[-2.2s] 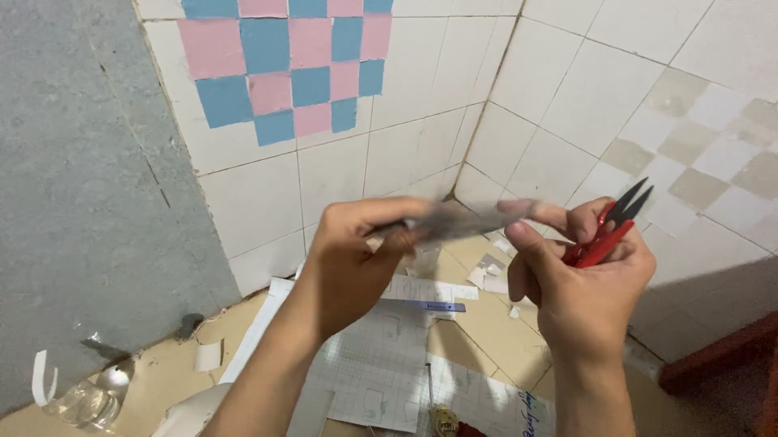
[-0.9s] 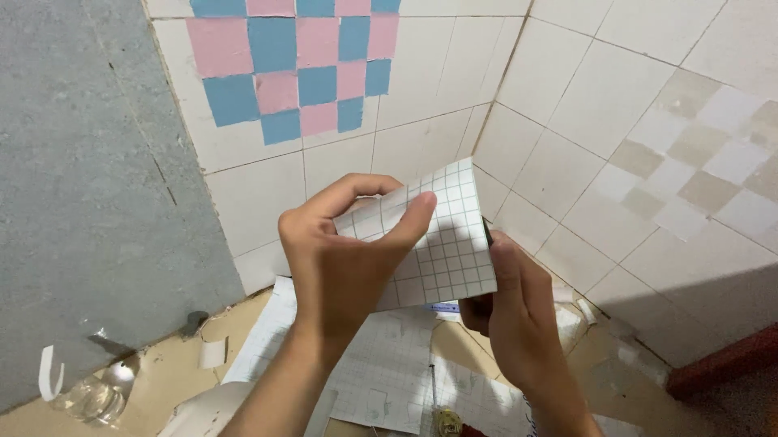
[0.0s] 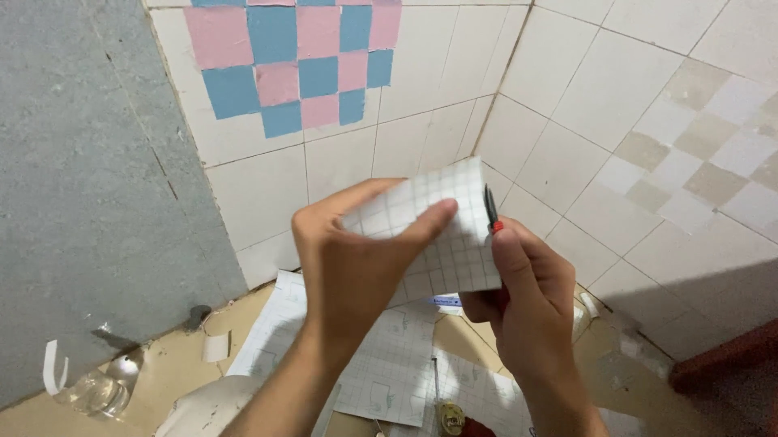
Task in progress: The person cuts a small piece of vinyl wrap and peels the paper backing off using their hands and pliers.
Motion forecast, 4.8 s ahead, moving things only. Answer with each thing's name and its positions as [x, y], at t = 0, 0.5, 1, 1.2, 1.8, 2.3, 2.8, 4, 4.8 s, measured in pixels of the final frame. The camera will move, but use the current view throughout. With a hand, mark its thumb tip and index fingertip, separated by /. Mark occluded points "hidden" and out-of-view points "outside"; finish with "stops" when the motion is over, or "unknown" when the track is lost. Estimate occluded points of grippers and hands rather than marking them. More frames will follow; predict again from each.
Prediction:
gray vinyl square with grid-paper backing: [428, 235] [420, 232] [413, 232] [416, 233] [425, 241] [406, 227] [399, 228] [389, 212] [462, 208]
red-handled snips: [497, 234] [490, 240] [486, 239] [489, 238] [495, 229] [485, 238] [476, 236] [467, 237] [569, 227]
left hand: [440, 208]/[415, 178] [431, 200]/[405, 185] [431, 204]/[407, 187] [432, 206]/[407, 188] [444, 214]/[420, 193] [415, 196]/[391, 183] [413, 192]/[384, 184] [391, 173]/[364, 174] [363, 167]/[444, 202]
right hand: [506, 235]/[464, 235] [498, 238]/[457, 226] [491, 238]/[453, 235] [494, 238]/[454, 234] [504, 229]/[475, 258] [489, 234]/[454, 245] [482, 235]/[445, 227] [477, 239]/[442, 258] [529, 209]/[522, 217]

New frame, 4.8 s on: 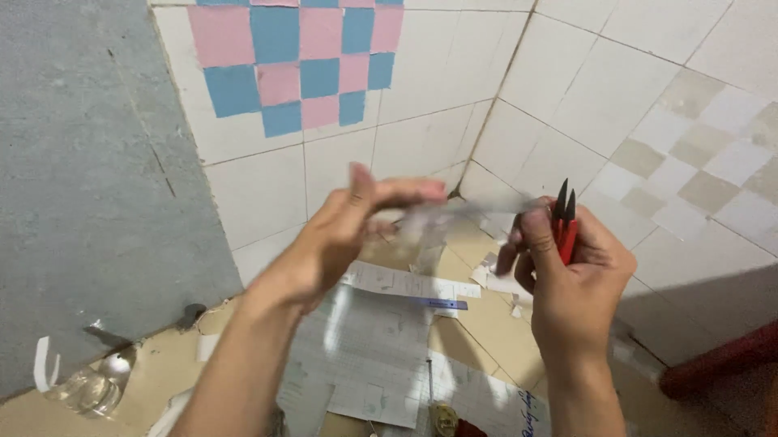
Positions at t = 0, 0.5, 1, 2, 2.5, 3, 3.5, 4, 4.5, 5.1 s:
gray vinyl square with grid-paper backing: [459, 211] [452, 267] [425, 212] [429, 219] [441, 229] [443, 235] stops
red-handled snips: [565, 231] [547, 240] [502, 227] [510, 227] [518, 222] [517, 228] [511, 224] [510, 220] stops
left hand: [362, 171]/[442, 205] [445, 257]/[449, 236] [424, 204]/[417, 218] [448, 228]/[429, 221] [451, 223]/[425, 254] [455, 226]/[420, 267] [451, 232]/[413, 269] [449, 217]/[422, 257] [451, 218]/[415, 269] [453, 217]/[421, 266]
right hand: [525, 212]/[519, 221] [508, 234]/[503, 219] [514, 223]/[471, 240] [526, 223]/[482, 237] [532, 220]/[486, 229] [532, 224]/[485, 233] [524, 224]/[489, 254] [523, 222]/[486, 249] [524, 221]/[489, 252] [521, 221]/[496, 258]

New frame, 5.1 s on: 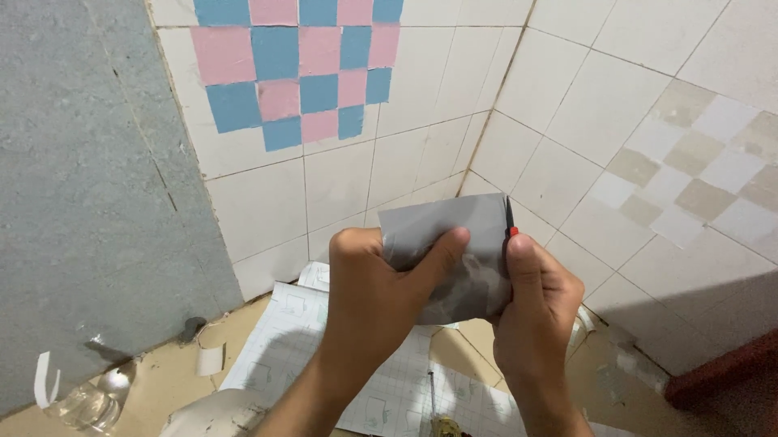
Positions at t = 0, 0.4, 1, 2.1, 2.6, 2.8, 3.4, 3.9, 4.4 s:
gray vinyl square with grid-paper backing: [447, 259] [448, 257] [444, 254] [449, 255] [458, 262] [462, 271] [446, 313] [443, 250] [438, 248]
red-handled snips: [513, 239] [514, 236] [520, 235] [523, 231] [523, 230] [526, 230] [508, 254] [534, 248] [502, 243]
left hand: [459, 238]/[426, 286] [459, 238]/[428, 284] [459, 233]/[432, 280] [461, 235]/[430, 283] [470, 246]/[439, 286] [473, 254]/[447, 287] [461, 317]/[454, 297] [450, 235]/[443, 233] [461, 239]/[432, 244]
right hand: [525, 243]/[500, 279] [527, 241]/[496, 273] [542, 234]/[506, 264] [542, 233]/[500, 253] [538, 233]/[508, 271] [540, 234]/[507, 276] [494, 259]/[479, 268] [505, 242]/[492, 253] [517, 248]/[475, 265]

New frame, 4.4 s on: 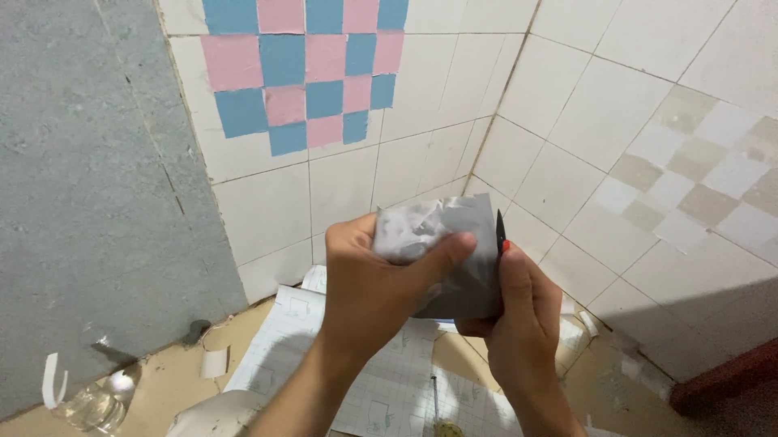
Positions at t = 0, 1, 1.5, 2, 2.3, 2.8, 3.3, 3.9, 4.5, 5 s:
gray vinyl square with grid-paper backing: [440, 255] [453, 266] [454, 281] [447, 284] [445, 291] [463, 234] [461, 260] [429, 241] [447, 265] [456, 283]
red-handled snips: [503, 250] [511, 245] [510, 248] [543, 283] [537, 263] [563, 254] [546, 254] [526, 248] [520, 248] [531, 247]
left hand: [462, 245]/[434, 251] [473, 259]/[457, 245] [471, 278]/[474, 246] [454, 250]/[450, 266] [442, 244]/[452, 256] [500, 282]/[519, 266] [449, 266]/[424, 187] [442, 238]/[418, 217] [462, 258]/[438, 257] [472, 274]/[447, 271]
right hand: [519, 255]/[478, 272] [527, 249]/[489, 272] [523, 253]/[488, 279] [510, 265]/[502, 276] [518, 253]/[502, 255] [533, 252]/[533, 287] [514, 251]/[511, 239] [549, 248]/[498, 270] [526, 255]/[477, 265] [541, 256]/[492, 264]

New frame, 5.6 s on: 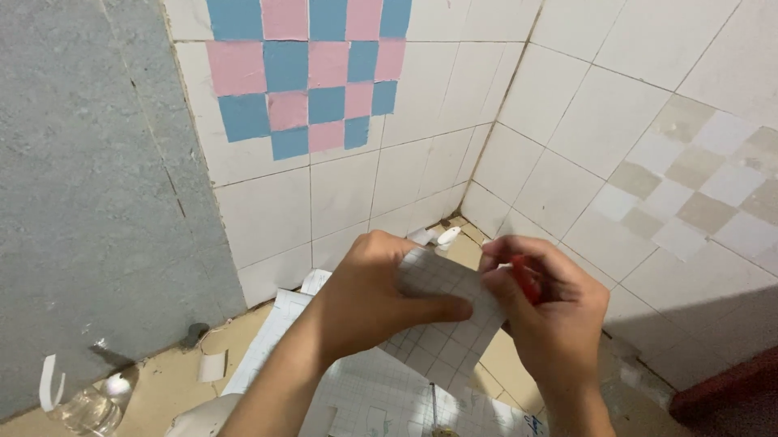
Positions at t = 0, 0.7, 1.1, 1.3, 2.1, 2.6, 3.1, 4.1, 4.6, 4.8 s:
gray vinyl square with grid-paper backing: [444, 318] [448, 269] [447, 262] [448, 269] [412, 272] [426, 289] [429, 289] [410, 242] [420, 247] [421, 249]
red-handled snips: [525, 278] [539, 253] [542, 258] [535, 260] [546, 265] [516, 266] [525, 263] [480, 275] [486, 273] [488, 273]
left hand: [460, 317]/[446, 303] [409, 210]/[438, 235] [407, 210]/[427, 246] [403, 214]/[413, 257] [361, 193]/[376, 254] [373, 194]/[394, 250] [370, 197]/[391, 257] [426, 240]/[414, 247] [447, 259]/[421, 256] [447, 260]/[421, 257]
right hand: [486, 273]/[489, 249] [502, 253]/[504, 252] [502, 255]/[506, 236] [492, 260]/[495, 249] [507, 260]/[477, 258] [482, 268]/[464, 275] [483, 270]/[476, 264] [482, 276]/[445, 254] [492, 274]/[452, 283] [495, 273]/[454, 286]

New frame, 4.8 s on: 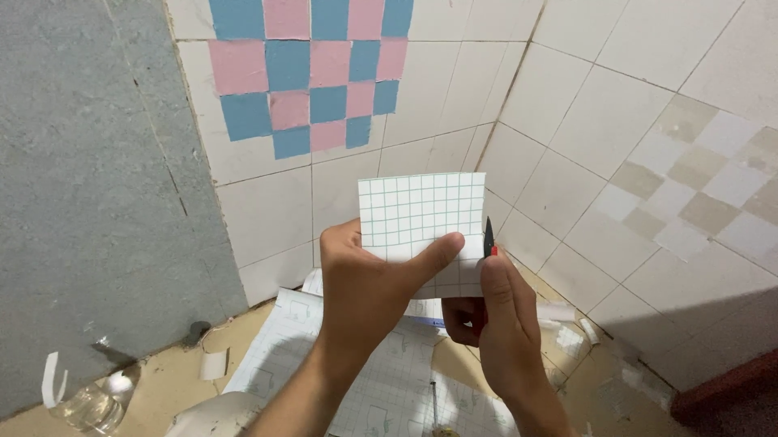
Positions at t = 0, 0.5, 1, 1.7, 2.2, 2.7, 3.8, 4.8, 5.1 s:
gray vinyl square with grid-paper backing: [424, 235] [428, 240] [419, 235] [418, 233] [404, 223] [383, 208] [390, 210] stops
red-handled snips: [492, 260] [494, 259] [490, 266] [491, 260] [481, 266] [473, 272] stops
left hand: [451, 246]/[424, 243] [454, 251]/[430, 246] [447, 241]/[420, 246] [446, 240]/[421, 246] [429, 226]/[403, 237] [405, 212]/[383, 228] [408, 209]/[388, 224] stops
right hand: [499, 259]/[458, 273] [493, 261]/[457, 266] [494, 267]/[460, 278] [493, 260]/[468, 270] [482, 267]/[451, 273] [481, 268]/[443, 278] stops

